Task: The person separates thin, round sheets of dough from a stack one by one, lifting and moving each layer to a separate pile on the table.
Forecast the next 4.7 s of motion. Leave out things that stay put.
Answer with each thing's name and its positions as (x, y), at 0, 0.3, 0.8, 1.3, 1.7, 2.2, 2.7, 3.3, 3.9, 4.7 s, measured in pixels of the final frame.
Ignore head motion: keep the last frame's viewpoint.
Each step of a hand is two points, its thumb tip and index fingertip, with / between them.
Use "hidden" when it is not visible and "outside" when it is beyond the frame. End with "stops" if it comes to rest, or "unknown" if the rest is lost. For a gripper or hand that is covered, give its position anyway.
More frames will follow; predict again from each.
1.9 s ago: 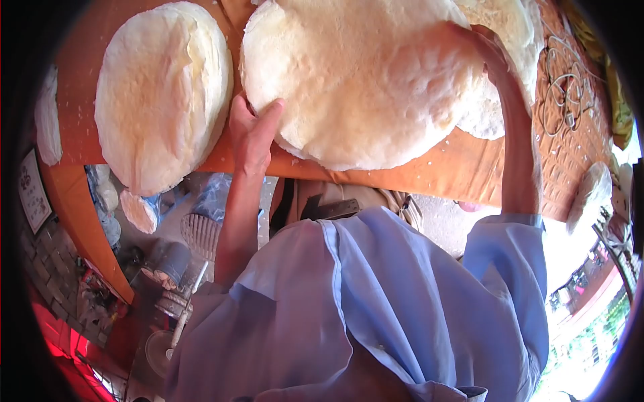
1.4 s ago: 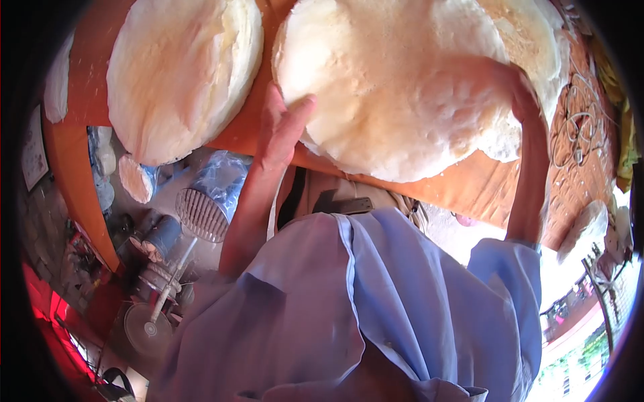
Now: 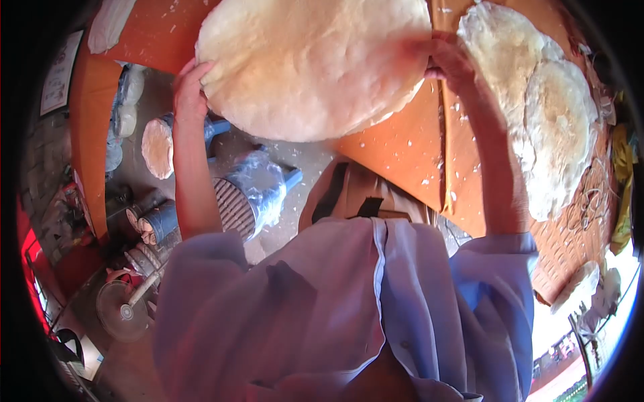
bunch of pale round dough sheets: (314, 60) (314, 66) (311, 51) (334, 42) stops
browned round dough sheets: (560, 121) (560, 121) (560, 121) (566, 132) (572, 158) (559, 154) (569, 165) (564, 164) (563, 146) (562, 152)
left hand: (211, 61)/(211, 52) (199, 72)/(222, 55) (202, 94)/(220, 78) (390, 153)/(393, 159) (523, 169)/(519, 170) (536, 178)/(534, 173) (536, 177)/(534, 176) (548, 178)/(549, 178) (535, 157)/(530, 151) (538, 168)/(537, 162)
right hand: (412, 45)/(408, 47) (402, 14)/(412, 8) (457, 39)/(465, 27) (546, 158)/(552, 147) (613, 183)/(612, 180) (559, 205)/(562, 199) (573, 210)/(580, 196) (539, 198)/(552, 184) (556, 176)/(555, 169) (543, 176)/(555, 165)

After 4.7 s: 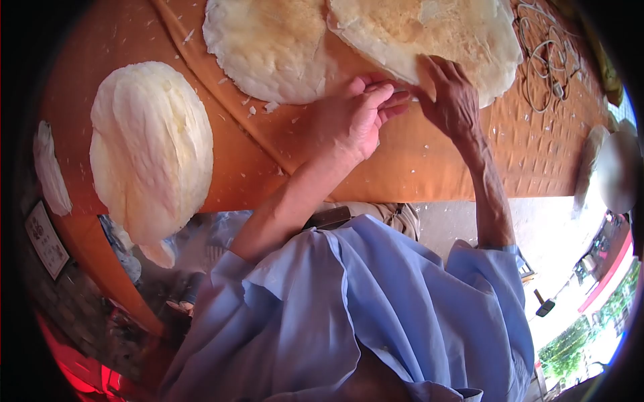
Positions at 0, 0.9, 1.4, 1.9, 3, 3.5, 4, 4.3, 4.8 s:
browned round dough sheets: (428, 32) (329, 21) (293, 33) (300, 25) (304, 31) (294, 26) (305, 31) (316, 34) (320, 30)
left hand: (389, 87)/(388, 79) (252, 104)/(255, 98) (252, 99)/(262, 100) (240, 76)/(266, 66) (262, 86)/(254, 73) (230, 60)/(218, 48) (241, 59)/(235, 45) (293, 67)/(283, 56) (312, 68)/(305, 59)
right hand: (417, 85)/(425, 58) (410, 37)/(415, 37) (325, 54)/(327, 54) (300, 90)/(307, 68) (404, 21)/(417, 29) (412, 5)/(414, 20) outside (417, 1)/(432, 2) (421, 10)/(431, 23)

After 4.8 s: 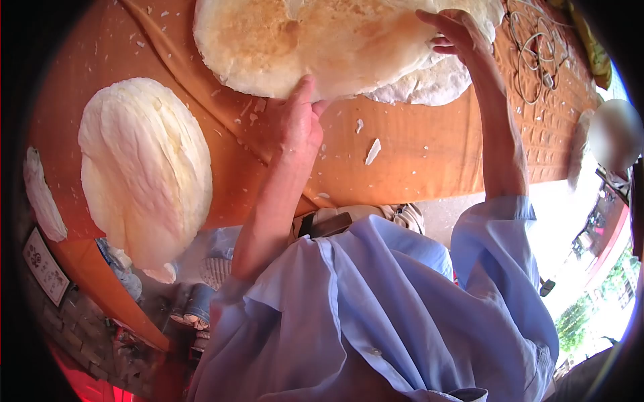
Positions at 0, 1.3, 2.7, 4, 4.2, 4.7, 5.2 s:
browned round dough sheets: (314, 35) (310, 36) (328, 64) hidden hidden hidden hidden
thin round dough sheet: hidden (433, 60) outside (315, 72) (321, 93) (318, 106) (318, 109)
thin round dough sheet: hidden hidden (485, 26) (485, 26) (462, 16) outside (450, 38)
left hand: (311, 77)/(302, 67) (225, 106)/(287, 82) (274, 130)/(263, 113) (274, 144)/(264, 122) (272, 166)/(260, 144) (272, 179)/(256, 158) (273, 179)/(258, 157)
right hand: (417, 12)/(426, 24) outside unknown

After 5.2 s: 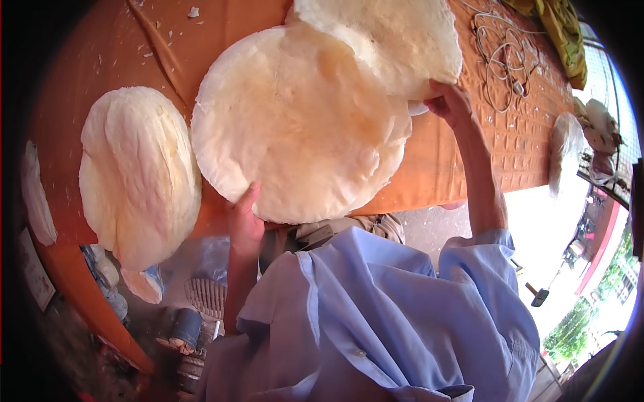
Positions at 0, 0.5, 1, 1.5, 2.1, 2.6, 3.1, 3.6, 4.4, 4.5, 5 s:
thin round dough sheet: (384, 40) (388, 47) (320, 42) (272, 159) (295, 166) (276, 167) (267, 167) (286, 157) (286, 167) (287, 161) (202, 202)
left hand: (257, 186)/(245, 167) (255, 185)/(244, 168) (255, 186)/(245, 168) (206, 197)/(226, 167) (224, 178)/(234, 161) (234, 191)/(239, 167) (247, 182)/(243, 165) (236, 184)/(230, 167) (250, 209)/(238, 187) (253, 209)/(246, 191) (136, 239)/(125, 209)
right hand: (432, 80)/(431, 84) (447, 59)/(449, 68) unknown

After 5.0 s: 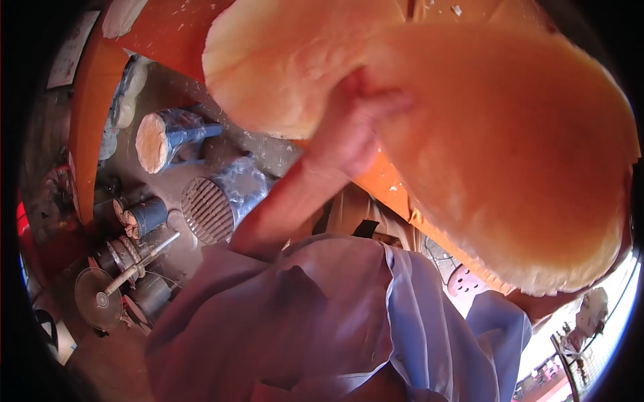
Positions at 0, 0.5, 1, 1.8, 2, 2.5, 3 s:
thin round dough sheet: (498, 151) (295, 60) (295, 75) (289, 86) (291, 84) (302, 51) (302, 51)
left hand: (402, 93)/(402, 63) (201, 98)/(202, 90) (190, 74)/(211, 57) (195, 75)/(212, 58) (198, 75)/(213, 57) (181, 72)/(200, 62) outside
right hand: (587, 207)/(592, 198) (389, 42)/(401, 40) (382, 25)/(389, 23) (390, 39)/(390, 36) (389, 43)/(394, 39) (410, 52)/(406, 51) (398, 60)/(399, 67)

